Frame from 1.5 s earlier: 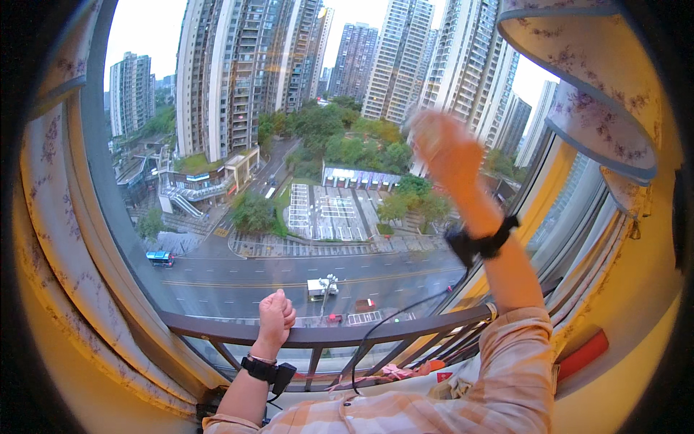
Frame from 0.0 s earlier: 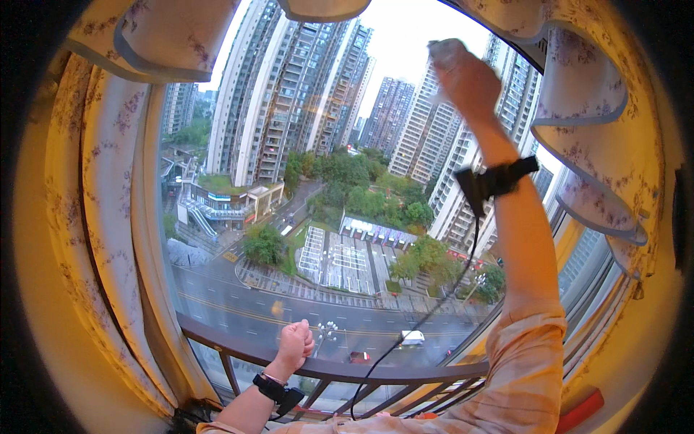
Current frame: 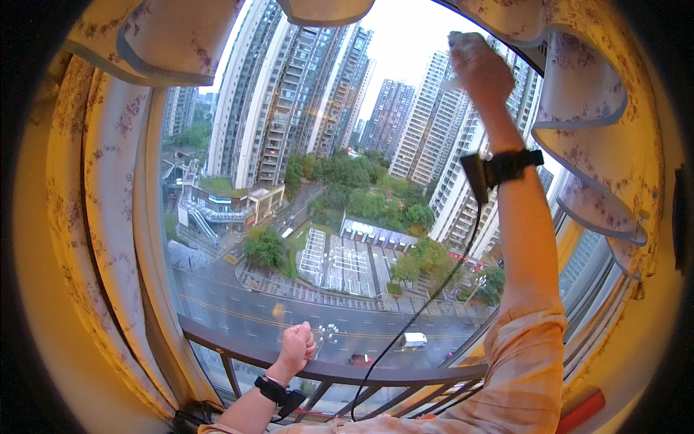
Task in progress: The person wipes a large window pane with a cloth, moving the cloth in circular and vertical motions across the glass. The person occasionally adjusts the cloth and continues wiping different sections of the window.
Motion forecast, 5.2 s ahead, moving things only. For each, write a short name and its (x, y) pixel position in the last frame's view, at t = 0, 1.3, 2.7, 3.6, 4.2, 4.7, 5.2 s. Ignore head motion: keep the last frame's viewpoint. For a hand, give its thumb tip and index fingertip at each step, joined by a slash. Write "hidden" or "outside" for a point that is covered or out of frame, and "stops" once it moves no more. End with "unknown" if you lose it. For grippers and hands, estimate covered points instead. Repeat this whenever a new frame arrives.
crumpled white cloth: (462, 48) (358, 173) (435, 367) (418, 349) (389, 349) (389, 350) (405, 335)
right hand: (443, 47)/(456, 43) (353, 178)/(360, 164) (433, 363)/(441, 358) (410, 353)/(423, 354) (384, 354)/(396, 356) (386, 355)/(397, 358) (399, 337)/(411, 332)

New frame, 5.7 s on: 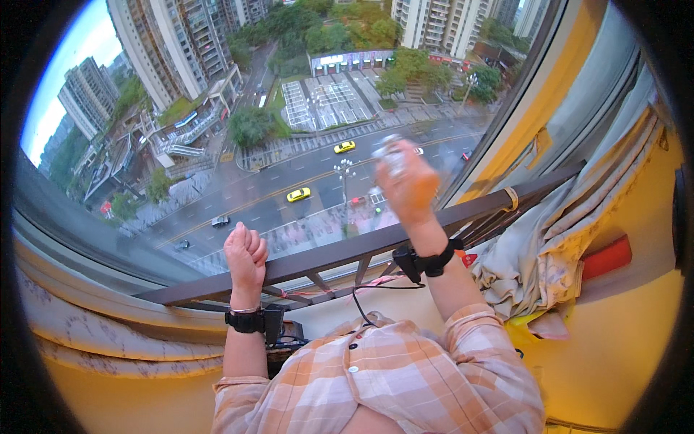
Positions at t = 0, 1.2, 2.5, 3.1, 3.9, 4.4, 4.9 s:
crumpled white cloth: (390, 154) (394, 148) (487, 137) (464, 164) (462, 171) (432, 179) (416, 176)
right hand: (384, 162)/(399, 144) (395, 154)/(405, 138) (479, 136)/(491, 138) (456, 158)/(468, 161) (457, 167)/(463, 176) (426, 175)/(434, 179) (410, 179)/(421, 180)

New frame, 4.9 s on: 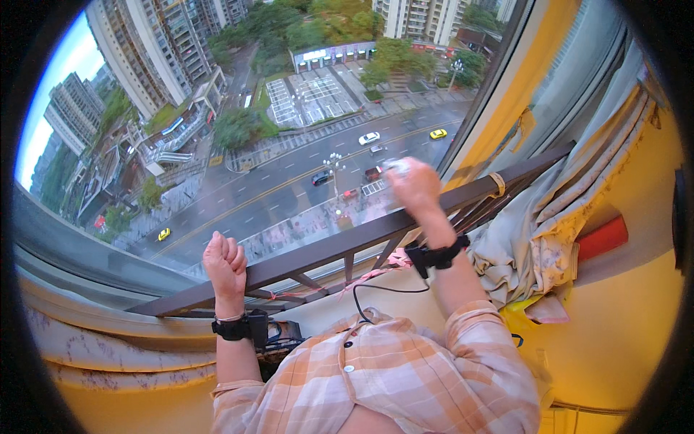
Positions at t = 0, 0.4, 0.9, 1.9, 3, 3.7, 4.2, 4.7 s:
crumpled white cloth: (395, 168) (433, 165) (389, 159) (258, 224) (185, 243) (194, 219) (209, 219) (123, 249)
left hand: (214, 231)/(221, 257) (217, 231)/(224, 256) (217, 230)/(223, 254) (233, 237)/(249, 260) (169, 239)/(183, 236) (179, 222)/(190, 214) (196, 217)/(203, 211) (114, 256)/(119, 247)
right hand: (389, 171)/(401, 171) (428, 161)/(437, 167) (383, 152)/(395, 153) (257, 212)/(246, 207) (343, 193)/(337, 188) (336, 211)/(345, 212) stops

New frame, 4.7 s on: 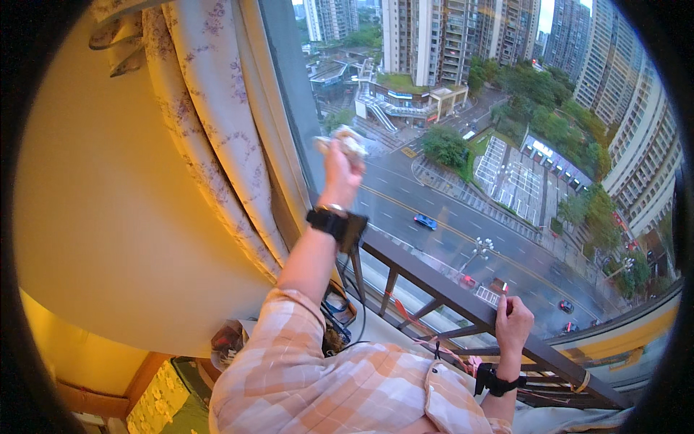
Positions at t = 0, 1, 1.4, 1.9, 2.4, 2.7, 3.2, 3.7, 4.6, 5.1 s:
crumpled white cloth: (345, 144) (338, 146) (314, 107) (312, 94) (298, 111) (284, 36) (274, 7) (277, 20) outside outside
left hand: (333, 139)/(344, 139) (330, 136)/(342, 141) (307, 98)/(317, 99) (301, 84)/(311, 89) (296, 105)/(300, 106) (275, 31)/(285, 33) (281, 3)/(282, 6) (279, 7)/(281, 8) (391, 3)/(392, 12) outside

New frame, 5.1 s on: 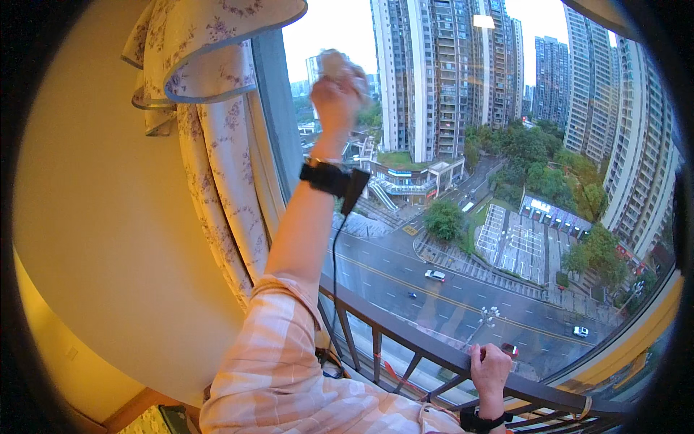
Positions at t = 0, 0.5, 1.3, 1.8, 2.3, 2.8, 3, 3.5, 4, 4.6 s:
crumpled white cloth: (340, 74) (299, 76) (269, 138) (260, 102) (287, 203) (313, 196) (301, 209) (322, 205) (347, 235) (354, 241)
left hand: (356, 75)/(361, 80) (302, 69)/(308, 77) (271, 127)/(273, 131) (264, 101)/(259, 108) (289, 201)/(287, 210) (310, 192)/(317, 197) (299, 201)/(306, 206) (319, 199)/(322, 202) (341, 228)/(344, 229) (346, 232)/(350, 235)

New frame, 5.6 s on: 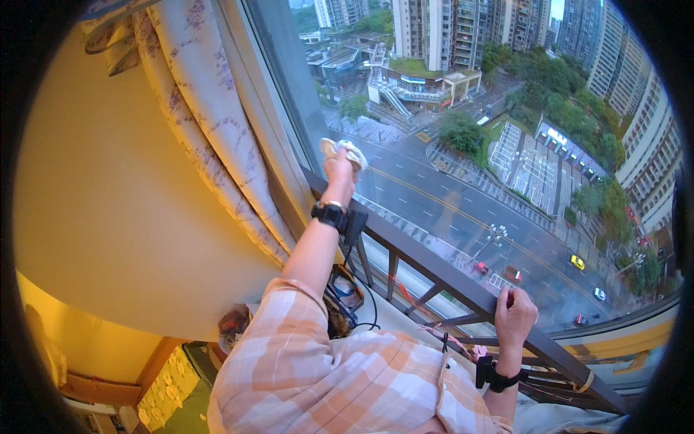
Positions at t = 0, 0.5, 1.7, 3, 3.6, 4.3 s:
crumpled white cloth: (345, 154) (403, 174) (421, 128) (514, 193) (474, 246) (607, 150)
left hand: (341, 145)/(348, 148) (400, 163)/(408, 167) (417, 125)/(421, 129) (517, 190)/(518, 186) (473, 228)/(490, 229) (434, 190)/(421, 207)
right hand: (507, 289)/(509, 297) (508, 289)/(509, 299) (507, 289)/(508, 298) (505, 288)/(508, 297) (488, 276)/(517, 242) (585, 155)/(598, 138)

